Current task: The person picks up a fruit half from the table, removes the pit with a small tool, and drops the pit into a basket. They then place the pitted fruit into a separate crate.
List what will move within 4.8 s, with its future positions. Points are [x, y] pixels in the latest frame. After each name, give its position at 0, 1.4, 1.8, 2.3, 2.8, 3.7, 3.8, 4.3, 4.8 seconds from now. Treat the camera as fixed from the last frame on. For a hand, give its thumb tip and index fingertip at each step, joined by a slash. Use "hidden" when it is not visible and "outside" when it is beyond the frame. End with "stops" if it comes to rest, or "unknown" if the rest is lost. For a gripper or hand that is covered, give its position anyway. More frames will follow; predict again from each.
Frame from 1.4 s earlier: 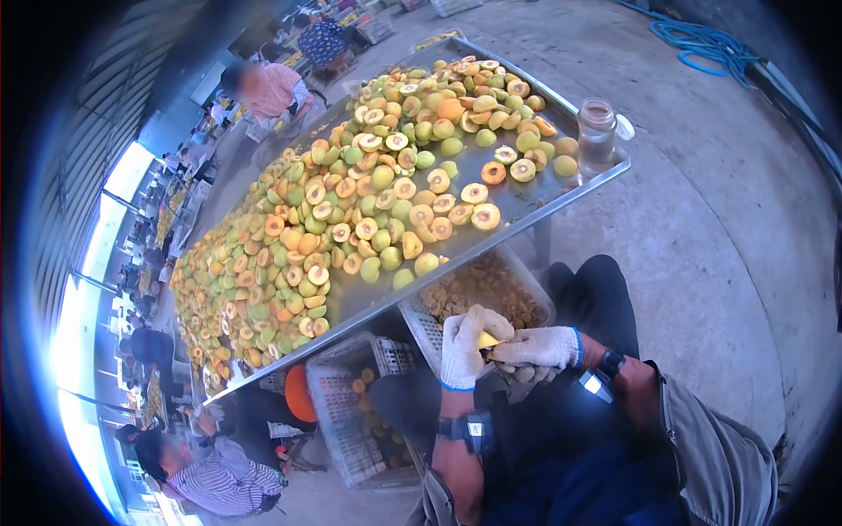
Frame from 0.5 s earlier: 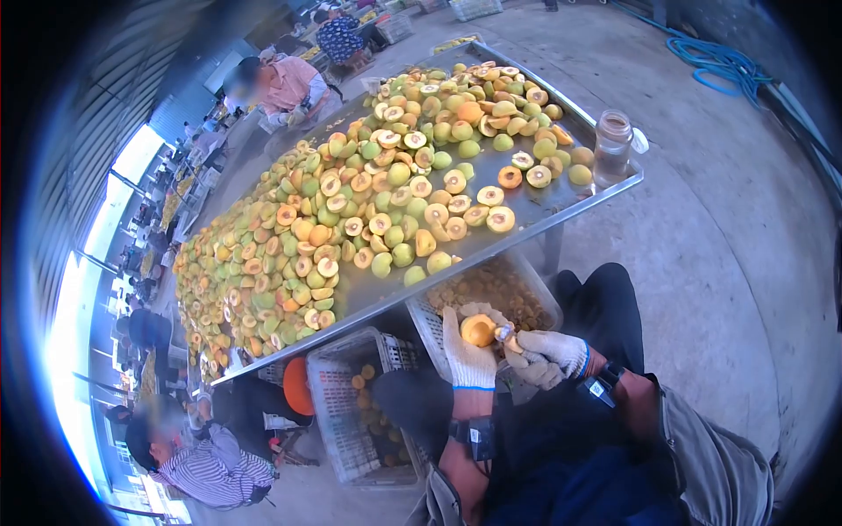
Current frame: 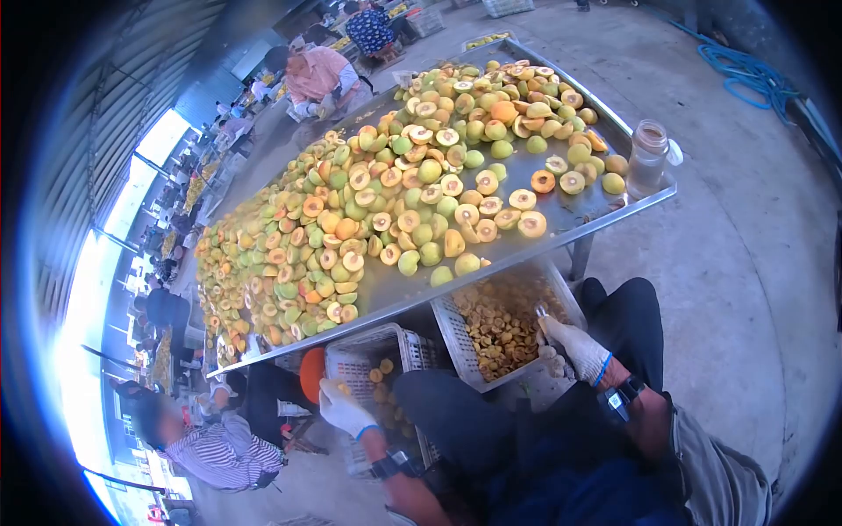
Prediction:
small metal pitting tool: [542, 313] [551, 303] [517, 350] [511, 350] [506, 358] [510, 364] [510, 363] [524, 353] [531, 327]
yellow-green peach half: [441, 276] [470, 324] [492, 346] [497, 348] [496, 350] [504, 351] [506, 351] [503, 343] hidden
left hand: [324, 381]/[339, 381] [448, 314]/[470, 302] [464, 338]/[494, 325] [467, 338]/[496, 325] [475, 335]/[490, 331] [475, 326]/[511, 338] [477, 324]/[512, 340] [476, 322]/[504, 324] [341, 347]/[331, 346]
right hand: [546, 316]/[543, 343] [554, 308]/[549, 330] [518, 362]/[528, 364] [509, 360]/[518, 351] [507, 367]/[515, 351] [507, 372]/[518, 392] [509, 370]/[521, 394] [531, 347]/[545, 375] [537, 321]/[537, 358]

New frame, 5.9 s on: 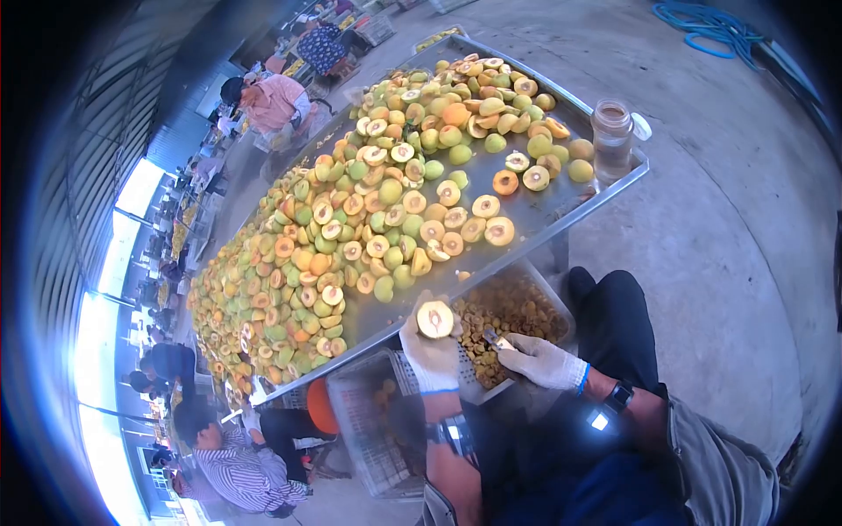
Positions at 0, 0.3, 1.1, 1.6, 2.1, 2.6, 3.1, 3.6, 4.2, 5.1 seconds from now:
small metal pitting tool: [497, 341] [486, 356] [489, 362] [492, 360] [485, 377] [489, 403] [493, 385] [491, 379] [492, 374] [490, 389]
yellow-green peach half: [434, 320] [462, 351] [474, 356] [475, 353] [467, 370] [462, 400] [471, 382] [476, 376] [473, 371] [472, 381]
left hand: [413, 313]/[428, 292] [437, 343]/[455, 321] [440, 349]/[463, 334] [440, 346]/[467, 331] [430, 361]/[460, 350] [423, 377]/[456, 391] [435, 373]/[468, 365] [446, 367]/[471, 353] [441, 357]/[478, 348] [428, 352]/[482, 365]
right hand: [499, 350]/[501, 369] [487, 371]/[494, 365] [488, 374]/[499, 361] [491, 373]/[498, 358] [483, 390]/[499, 378] [485, 411]/[491, 390] [488, 400]/[501, 385] [490, 388]/[499, 377] [491, 384]/[496, 378] [484, 394]/[493, 420]

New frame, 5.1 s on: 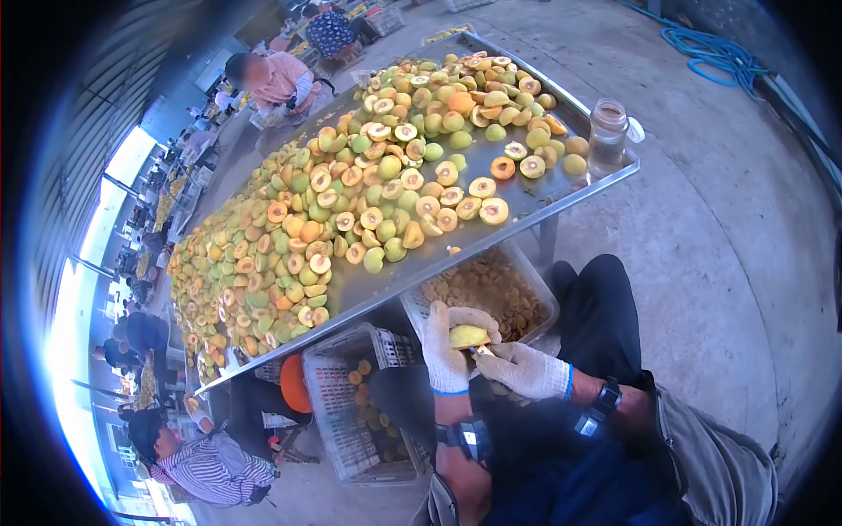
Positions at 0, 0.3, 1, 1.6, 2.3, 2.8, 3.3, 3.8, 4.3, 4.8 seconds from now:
small metal pitting tool: [483, 351] [484, 356] [486, 360] [489, 369] [503, 306] [516, 301] [515, 302] [517, 301] [471, 322] [475, 326]
yellow-green peach half: [468, 337] [470, 344] [484, 345] [488, 353] [443, 337] hidden hidden hidden hidden hidden
green peach half: [374, 260] [374, 260] [374, 260] [374, 260] [374, 260] [374, 260] [374, 260] [377, 253] [408, 304] [453, 320]
left hand: [425, 306]/[478, 323] [441, 317]/[491, 333] [464, 319]/[491, 328] [474, 321]/[502, 348] [412, 326]/[440, 317] [323, 377]/[322, 377] [328, 383]/[328, 386] [385, 251]/[369, 246] [389, 313]/[397, 286] [430, 319]/[441, 296]
right hand: [478, 354]/[484, 385] [479, 361]/[478, 383] [488, 359]/[509, 382] [490, 366]/[509, 384] [506, 309]/[510, 333] [517, 307]/[521, 329] [512, 309]/[516, 327] [512, 308]/[518, 324] [471, 334]/[473, 343] [475, 335]/[480, 332]

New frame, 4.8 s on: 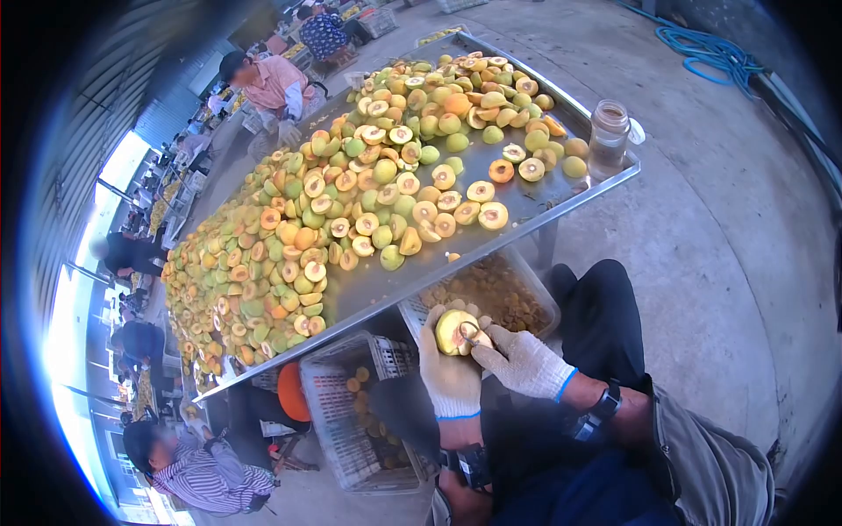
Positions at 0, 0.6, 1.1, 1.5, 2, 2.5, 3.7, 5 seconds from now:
small metal pitting tool: [478, 337] [489, 331] [492, 330] [472, 356] [465, 357] [464, 357] [477, 363] [481, 361]
green peach half: [455, 331] [456, 336] [437, 348] [450, 358] [451, 358] [453, 355] [460, 350] [470, 347]
left hand: [431, 331]/[442, 307] [436, 327]/[442, 312] [411, 355]/[428, 333] [407, 357]/[441, 336] [413, 359]/[439, 336] [420, 350]/[444, 335] [422, 331]/[463, 327] [437, 324]/[475, 331]
right hand: [478, 347]/[482, 342] [487, 337]/[490, 347] [493, 336]/[500, 350] [472, 368]/[484, 360] [465, 368]/[476, 358] [463, 368]/[479, 357] [471, 370]/[490, 398] [477, 368]/[487, 393]

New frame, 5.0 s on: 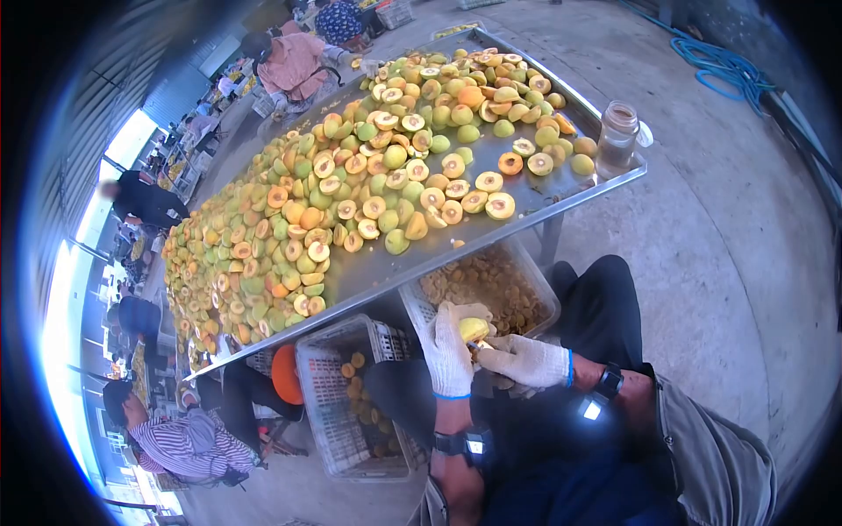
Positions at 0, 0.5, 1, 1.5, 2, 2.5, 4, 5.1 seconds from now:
small metal pitting tool: [483, 345] [486, 346] [486, 342] [482, 349] [485, 354] [487, 350] [468, 322] [486, 309]
green peach half: [472, 329] [477, 333] [473, 323] [476, 335] [486, 340] [481, 334] hidden hidden
left hand: [442, 303]/[479, 313] [451, 307]/[490, 318] [442, 307]/[471, 308] [445, 316]/[476, 319] [460, 309]/[489, 323] [451, 313]/[485, 317] [309, 449]/[310, 442] [472, 309]/[473, 309]
right hand: [478, 350]/[487, 378] [482, 352]/[490, 372] [482, 349]/[485, 357] [483, 348]/[488, 356] [488, 354]/[502, 375] [491, 352]/[505, 374] [467, 331]/[474, 339] [486, 316]/[487, 329]

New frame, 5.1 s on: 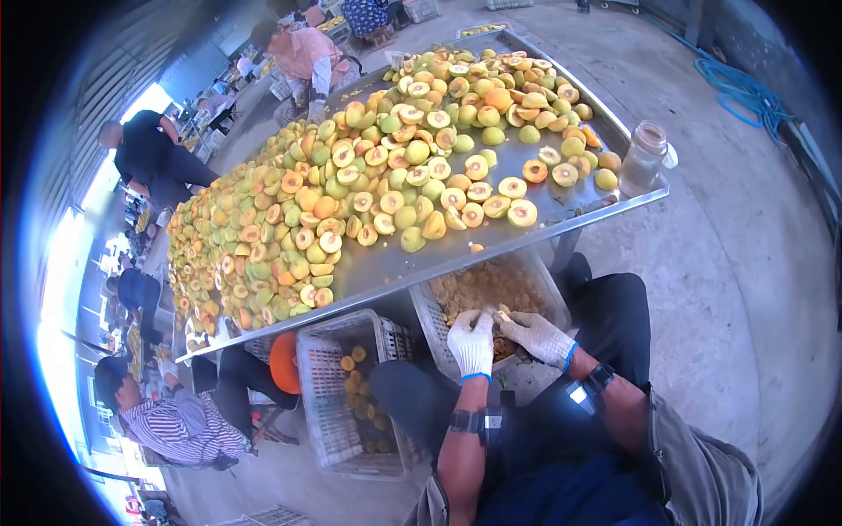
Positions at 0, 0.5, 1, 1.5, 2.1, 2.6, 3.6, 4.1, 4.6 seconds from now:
small metal pitting tool: [501, 317] [516, 308] [510, 317] [493, 329] [499, 332] [488, 341] [498, 346] [508, 333] [506, 344]
green peach half: [412, 239] [411, 238] [410, 255] [461, 324] [476, 325] [470, 335] [480, 335] [493, 321] [495, 328]
left hand: [487, 316]/[487, 316] [403, 238]/[394, 229] [397, 243]/[411, 236] [434, 317]/[463, 296] [446, 330]/[471, 303] [434, 325]/[473, 313] [458, 319]/[488, 317] [470, 304]/[498, 299] [462, 290]/[506, 309]
right hand: [502, 325]/[500, 337] [517, 312]/[516, 334] [508, 328]/[509, 337] [497, 339]/[503, 335] [504, 347]/[512, 329] [489, 353]/[504, 337] [497, 358]/[504, 350] [511, 339]/[505, 367] [507, 352]/[509, 370]

